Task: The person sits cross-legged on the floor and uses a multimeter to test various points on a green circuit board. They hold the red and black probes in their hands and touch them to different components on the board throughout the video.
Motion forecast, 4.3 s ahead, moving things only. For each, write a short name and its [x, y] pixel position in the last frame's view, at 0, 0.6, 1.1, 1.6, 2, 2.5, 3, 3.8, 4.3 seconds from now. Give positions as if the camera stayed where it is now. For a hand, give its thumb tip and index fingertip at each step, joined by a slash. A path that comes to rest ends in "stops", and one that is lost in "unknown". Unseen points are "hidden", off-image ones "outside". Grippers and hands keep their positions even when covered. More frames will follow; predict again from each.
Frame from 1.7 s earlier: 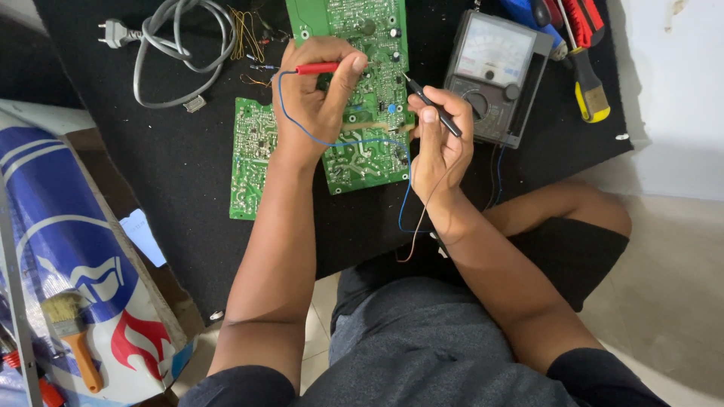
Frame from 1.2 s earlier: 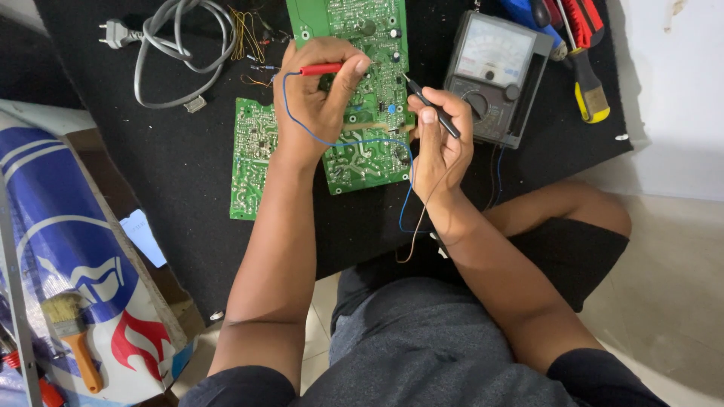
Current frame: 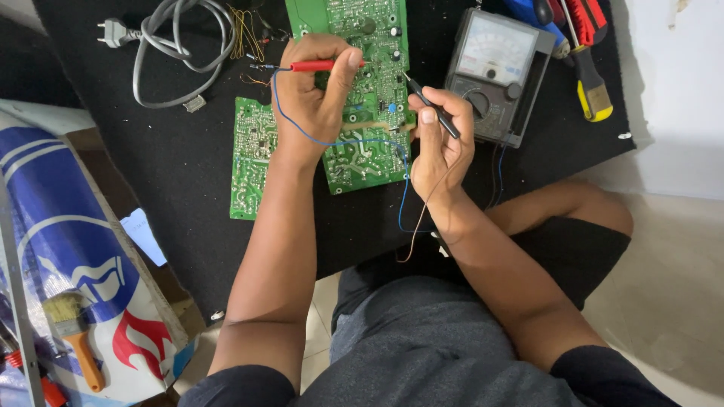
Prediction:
black multimeter probe: [433, 106] [434, 106] [434, 108] [432, 108] [435, 110] [428, 118] stops
right hand: [428, 114]/[427, 96] [429, 114]/[427, 96] [429, 114]/[428, 97] [429, 115]/[427, 97] [434, 116]/[431, 99] [419, 117]/[418, 102] stops

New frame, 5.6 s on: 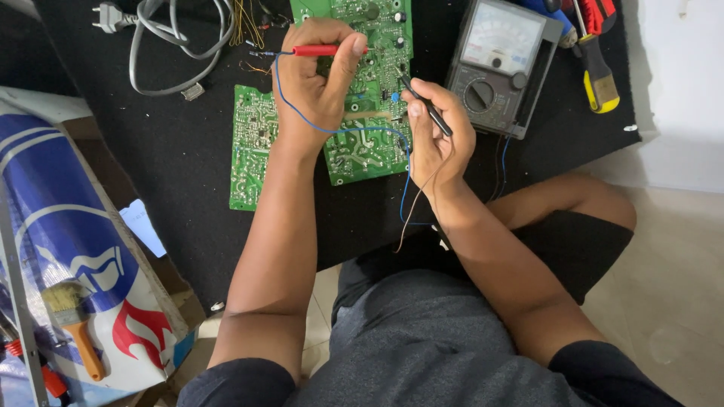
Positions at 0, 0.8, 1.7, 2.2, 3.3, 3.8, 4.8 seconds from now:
black multimeter probe: [427, 105] [426, 105] [424, 103] [422, 104] [413, 104] stops
right hand: [419, 106]/[416, 88] [417, 106]/[416, 87] [414, 104]/[413, 83] [415, 108]/[410, 84] [407, 107]/[402, 85] stops

